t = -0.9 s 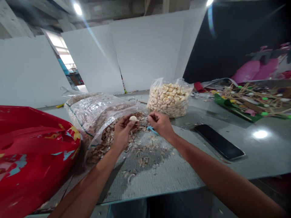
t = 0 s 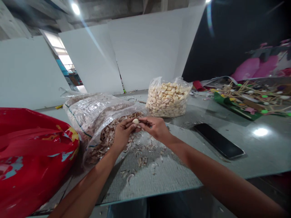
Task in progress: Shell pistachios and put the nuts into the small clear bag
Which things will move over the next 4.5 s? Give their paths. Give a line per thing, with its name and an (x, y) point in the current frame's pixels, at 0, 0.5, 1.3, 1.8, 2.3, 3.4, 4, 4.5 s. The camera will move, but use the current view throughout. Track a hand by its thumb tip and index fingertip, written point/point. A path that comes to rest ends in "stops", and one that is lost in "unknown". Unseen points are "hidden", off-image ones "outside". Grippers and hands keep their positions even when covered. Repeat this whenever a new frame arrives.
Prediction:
left hand: (137, 125)/(136, 118) (139, 126)/(136, 120) (136, 126)/(137, 121) (137, 126)/(139, 120) (137, 124)/(137, 119) (139, 125)/(138, 120) (139, 128)/(139, 123) (140, 129)/(140, 124)
right hand: (140, 125)/(136, 120) (142, 125)/(137, 122) (142, 123)/(138, 122) (144, 125)/(139, 123) (144, 120)/(142, 120) (147, 117)/(148, 120) (141, 125)/(138, 125) (142, 125)/(140, 125)

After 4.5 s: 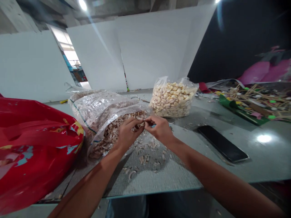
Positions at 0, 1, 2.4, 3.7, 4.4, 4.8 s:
left hand: (144, 127)/(145, 122) (142, 123)/(144, 117) (142, 124)/(143, 117) (141, 121)/(141, 118) (142, 121)/(142, 118) (143, 122)/(142, 118)

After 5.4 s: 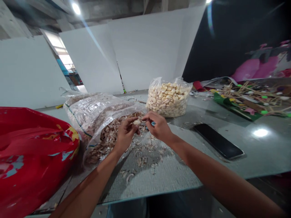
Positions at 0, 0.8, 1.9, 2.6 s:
right hand: (147, 121)/(142, 120) (142, 124)/(139, 123) (143, 124)/(141, 124) (145, 120)/(146, 122)

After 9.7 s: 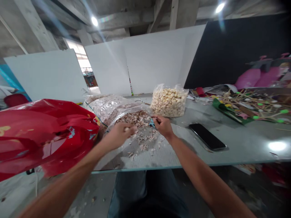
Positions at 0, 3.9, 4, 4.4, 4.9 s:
handful of unpeeled garlic cloves: (129, 130) (144, 140) stops

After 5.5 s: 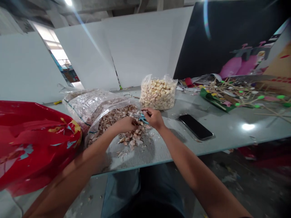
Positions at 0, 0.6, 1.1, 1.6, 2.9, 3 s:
left hand: (137, 127)/(137, 128) (131, 110)/(130, 114) (126, 112)/(126, 115) (119, 110)/(121, 113) (121, 110)/(124, 113) (123, 111)/(125, 113)
right hand: (144, 113)/(141, 112) (134, 133)/(131, 129) (132, 131)/(133, 132) (127, 121)/(128, 122) (121, 138)/(117, 137) (124, 136)/(119, 136)

